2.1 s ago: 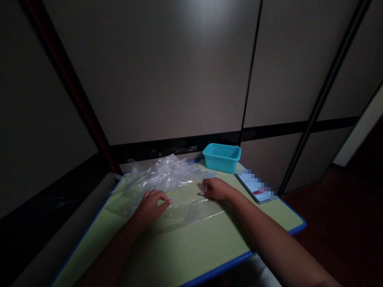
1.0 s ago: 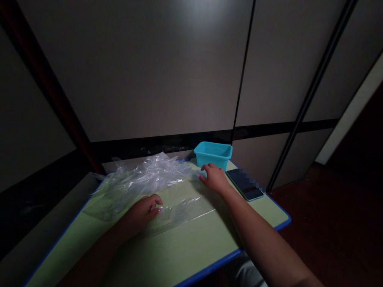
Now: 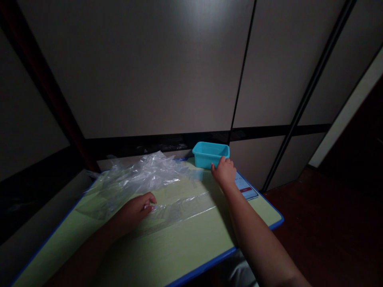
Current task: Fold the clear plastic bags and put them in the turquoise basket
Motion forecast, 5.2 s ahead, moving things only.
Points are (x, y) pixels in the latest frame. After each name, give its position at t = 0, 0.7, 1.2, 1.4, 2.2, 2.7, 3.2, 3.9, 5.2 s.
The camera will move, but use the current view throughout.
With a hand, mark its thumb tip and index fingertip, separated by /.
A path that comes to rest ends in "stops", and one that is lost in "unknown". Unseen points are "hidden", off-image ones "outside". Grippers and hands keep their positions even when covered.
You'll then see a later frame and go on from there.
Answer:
clear plastic bag: (172, 212) (171, 213) (175, 210) (176, 211) (177, 211) (180, 209) (179, 210) (180, 208) (183, 204)
left hand: (153, 207)/(154, 207) (150, 208)/(149, 210) (170, 217)/(173, 213) (174, 225)/(176, 220) (176, 229)/(180, 218) (175, 229)/(181, 217) (175, 231)/(182, 216) (176, 230)/(183, 216) (180, 228)/(186, 214)
right hand: (212, 164)/(220, 162) (212, 163)/(220, 153) (201, 184)/(206, 183) (202, 195)/(207, 192) (205, 200)/(209, 197) (205, 191)/(206, 191) (202, 192)/(204, 194) (199, 183)/(202, 185) (187, 176)/(194, 178)

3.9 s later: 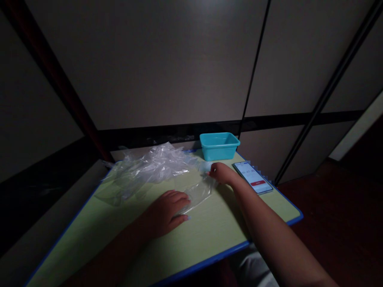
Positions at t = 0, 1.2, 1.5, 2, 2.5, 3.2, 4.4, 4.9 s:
clear plastic bag: (189, 198) (192, 194) (192, 195) (185, 199) (180, 201) (173, 203) (171, 206) (167, 206)
left hand: (186, 219)/(192, 205) (190, 217)/(196, 204) (190, 217)/(196, 204) (171, 180)/(182, 190) (164, 179)/(180, 186) (171, 182)/(178, 188) (173, 192)/(172, 190) (163, 196)/(161, 195)
right hand: (208, 174)/(211, 176) (196, 166)/(203, 169) (191, 168)/(197, 171) (188, 169)/(193, 173) (187, 164)/(179, 183) (188, 176)/(190, 182) (178, 192)/(186, 193) (180, 196)/(185, 197)

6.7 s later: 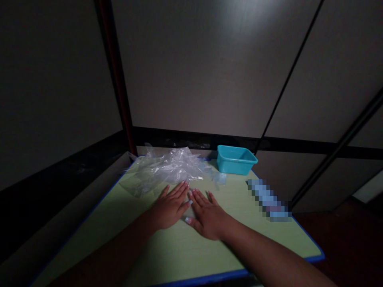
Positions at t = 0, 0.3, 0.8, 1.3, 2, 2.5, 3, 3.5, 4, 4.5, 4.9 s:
clear plastic bag: (186, 209) (184, 209) (178, 206) (177, 204) (181, 209) (184, 210) (187, 211) (188, 211) (193, 210) (193, 210) (198, 197)
left hand: (189, 203)/(191, 188) (186, 198)/(190, 183) (174, 180)/(177, 166) (179, 188)/(178, 173) (184, 196)/(180, 177) (193, 217)/(196, 191) (195, 223)/(202, 199) (196, 224)/(201, 200) (198, 227)/(199, 199) (197, 224)/(200, 196) (193, 205)/(201, 192)
right hand: (186, 221)/(190, 194) (184, 232)/(186, 200) (183, 254)/(179, 210) (181, 257)/(175, 216) (209, 186)/(208, 181) (210, 184)/(209, 182) (212, 180)/(210, 181) (208, 186)/(204, 182) (199, 189)/(196, 188) (202, 187)/(197, 190) (205, 184)/(202, 186)

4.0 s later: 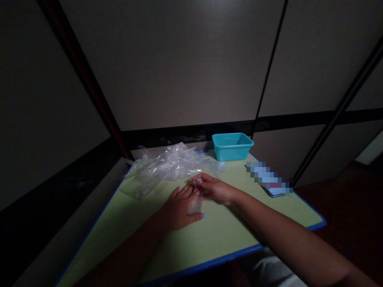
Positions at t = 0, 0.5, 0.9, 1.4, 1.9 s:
clear plastic bag: (194, 203) (193, 202) (197, 189) (195, 193) (197, 190)
left hand: (202, 217)/(199, 190) (200, 214)/(200, 187) (193, 197)/(200, 184) (194, 193)/(199, 196) (192, 185)/(194, 186)
right hand: (196, 182)/(193, 181) (198, 179)/(195, 183) (201, 176)/(199, 178) (199, 182)/(201, 186) (207, 177)/(211, 182)

